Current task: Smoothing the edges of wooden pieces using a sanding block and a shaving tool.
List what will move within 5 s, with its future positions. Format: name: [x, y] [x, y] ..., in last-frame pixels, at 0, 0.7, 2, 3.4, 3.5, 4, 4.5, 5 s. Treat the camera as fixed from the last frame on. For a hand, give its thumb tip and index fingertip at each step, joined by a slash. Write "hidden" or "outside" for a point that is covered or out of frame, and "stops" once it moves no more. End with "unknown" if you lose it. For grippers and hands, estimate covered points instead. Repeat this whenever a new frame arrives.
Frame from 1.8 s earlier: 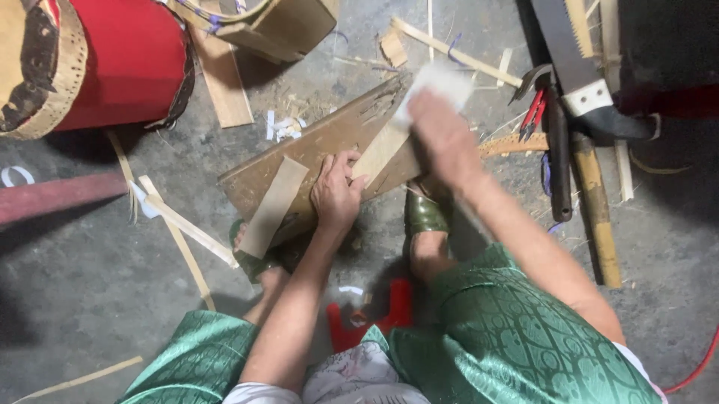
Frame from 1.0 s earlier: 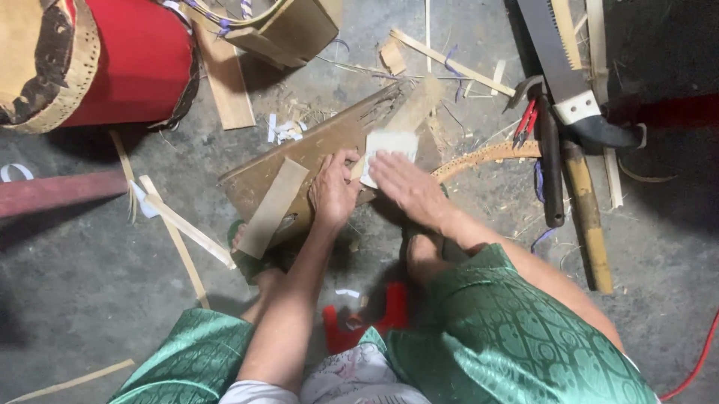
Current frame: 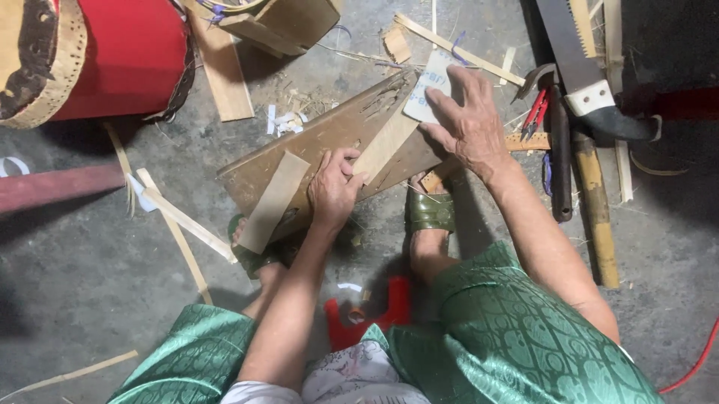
pale flat wooden slat: [393, 134] [396, 131] [406, 37] [395, 129] [399, 125] [408, 115] [409, 120] [402, 125]
white-backed sandpaper piece: [434, 86] [437, 72] [496, 132] [416, 101] [449, 77] [384, 129] [389, 127] [448, 77]
left hand: [362, 176]/[358, 157] [365, 176]/[356, 157] [441, 61]/[441, 56] [356, 168]/[344, 157] stops
right hand: [421, 125]/[428, 89] [424, 94]/[425, 96] [487, 148]/[483, 149] [412, 124]/[413, 127] [430, 99]/[433, 100] [386, 151]/[390, 157] [389, 150]/[391, 153] [432, 103]/[430, 110]

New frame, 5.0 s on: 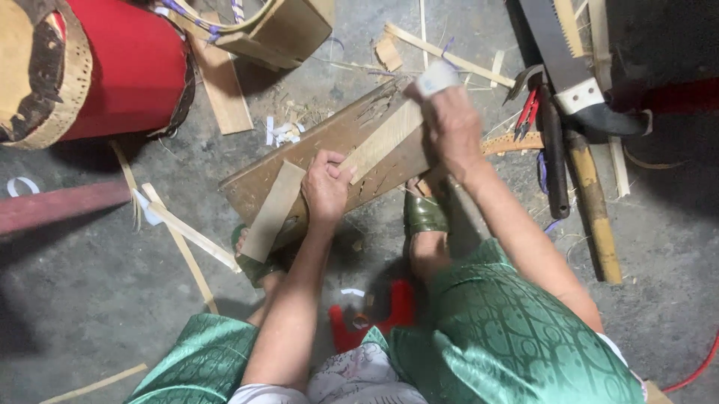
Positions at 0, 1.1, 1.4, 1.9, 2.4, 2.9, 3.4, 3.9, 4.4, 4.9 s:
pale flat wooden slat: [395, 128] [394, 130] [402, 137] [390, 131] [385, 138] [391, 132] stops
white-backed sandpaper piece: [436, 80] [496, 80] [483, 98] [446, 78] [417, 94] [495, 75] [446, 138] stops
hand saw with black handle: [571, 74] [571, 74] [571, 74] [571, 74] [571, 74] [571, 74] [571, 74] [566, 75] [485, 104] [474, 109]
left hand: [353, 172]/[342, 163] [359, 178]/[342, 164] [371, 181]/[353, 179] [352, 175]/[340, 160] [352, 176]/[339, 163] [350, 175]/[339, 162] [358, 180]/[338, 166] [358, 175]/[343, 160] [360, 178]/[343, 160] [357, 179]/[339, 166]
right hand: [423, 106]/[421, 112] [490, 95]/[488, 103] [471, 115]/[472, 117] [433, 101]/[428, 99] [413, 119]/[413, 126] [483, 98]/[470, 88] [544, 156]/[551, 147] [615, 148]/[629, 113] [513, 192]/[525, 169] [509, 167]/[525, 155]

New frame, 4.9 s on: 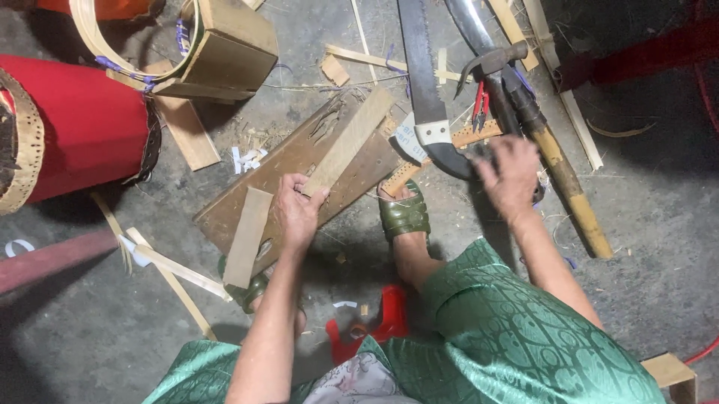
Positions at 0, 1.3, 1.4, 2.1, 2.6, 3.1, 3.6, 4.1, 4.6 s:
pale flat wooden slat: [349, 141] [350, 140] [350, 141] [351, 145] [350, 147] [316, 169] [327, 174] [327, 162] [344, 157]
hooked machete with bamboo handle: [528, 110] [562, 107] [569, 117] [641, 81] [614, 94] [669, 160] [658, 157] [666, 187] [507, 177]
claw hammer with dark handle: [504, 112] [504, 112] [513, 114] [533, 102] [537, 129] [498, 127] [493, 148] stops
left hand: [326, 193]/[307, 183] [326, 190]/[307, 186] [325, 190]/[306, 185] [329, 190]/[311, 187] [327, 191]/[314, 189] [305, 172]/[294, 169] [316, 159]/[308, 146] [314, 148]/[307, 136] [333, 154]/[320, 136]
right hand: [474, 158]/[487, 144] [579, 127]/[590, 114] [582, 134]/[597, 124] [694, 94]/[686, 74] [697, 70]/[696, 88] [688, 184]/[716, 173] [697, 180]/[707, 145] [694, 245]/[697, 220] [497, 225]/[503, 207]

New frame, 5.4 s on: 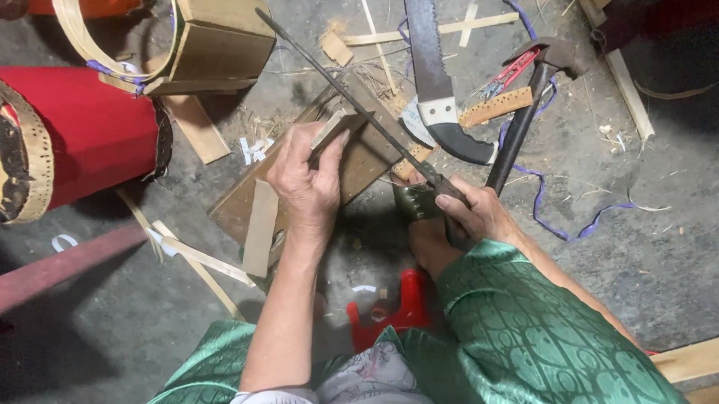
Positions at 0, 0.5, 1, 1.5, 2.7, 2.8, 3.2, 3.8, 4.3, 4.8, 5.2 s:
pale flat wooden slat: [336, 129] [338, 119] [341, 121] [343, 121] [339, 119] [322, 118] [326, 97] [328, 96] [329, 89] [340, 87] [340, 84]
hooked machete with bamboo handle: [393, 144] [399, 131] [394, 130] [396, 129] [394, 129] [384, 125] [398, 114] [391, 121] [393, 120] [394, 112] [388, 112]
left hand: [345, 128]/[337, 128] [344, 120]/[339, 121] [346, 121]/[341, 122] [347, 122]/[341, 126] [345, 122]/[336, 127] [334, 114]/[325, 121] [323, 96]/[318, 99] [341, 95]/[337, 109] [331, 93]/[335, 92] [343, 101]/[337, 90] [341, 102]/[334, 87]
right hand: [435, 198]/[449, 217] [438, 193]/[449, 217] [439, 195]/[450, 218] [437, 195]/[448, 219] [437, 191]/[447, 211] [437, 190]/[452, 210] [437, 178]/[447, 201] [424, 183]/[429, 205] [426, 183]/[413, 186] [430, 185]/[421, 198] [428, 188]/[413, 195]

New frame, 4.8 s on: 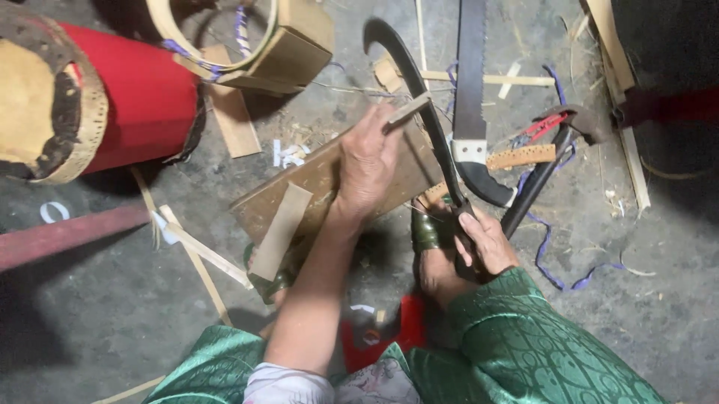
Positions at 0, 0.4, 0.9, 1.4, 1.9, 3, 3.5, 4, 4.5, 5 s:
hooked machete with bamboo handle: [438, 144] [434, 142] [442, 136] [445, 129] [438, 142] [446, 133] [443, 134] [438, 146] [448, 139] [447, 139]
right hand: [462, 216]/[449, 226] [460, 218]/[443, 223] [465, 213]/[451, 223] [466, 216]/[451, 217] [459, 211]/[442, 219] [473, 217]/[470, 232] [468, 219]/[455, 215] [464, 217]/[451, 225] [471, 221]/[460, 227] [468, 219]/[459, 227]

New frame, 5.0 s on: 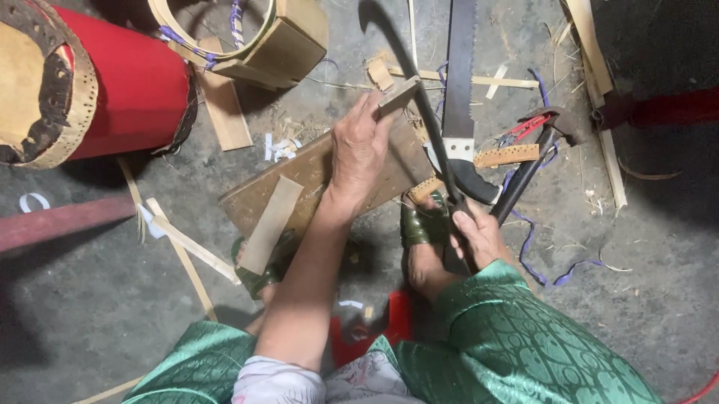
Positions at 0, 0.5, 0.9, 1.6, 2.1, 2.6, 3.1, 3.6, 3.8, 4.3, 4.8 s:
pale flat wooden slat: [398, 98] [400, 100] [397, 101] [396, 99] [399, 104] [397, 100] [389, 98] [384, 159] [384, 155] [425, 138] [428, 161]
hooked machete with bamboo handle: [435, 135] [429, 141] [432, 140] [429, 142] [432, 139] [429, 136] [443, 129] [474, 132] [451, 133] [420, 143] [426, 146]
left hand: [397, 118]/[391, 99] [403, 118]/[395, 101] [400, 117]/[391, 100] [399, 117]/[390, 103] [397, 118]/[394, 103] [398, 116]/[393, 102] [398, 111]/[392, 88] [367, 134]/[360, 107] [375, 126]/[372, 97] [410, 108]/[421, 107] [404, 109]/[426, 112]
right hand: [455, 213]/[446, 221] [453, 214]/[439, 216] [454, 217]/[440, 220] [453, 218]/[438, 218] [457, 220]/[446, 228] [458, 215]/[446, 218] [469, 218]/[452, 225] [488, 233]/[495, 222] [476, 236]/[486, 216] [474, 238]/[482, 219] [473, 237]/[477, 221]

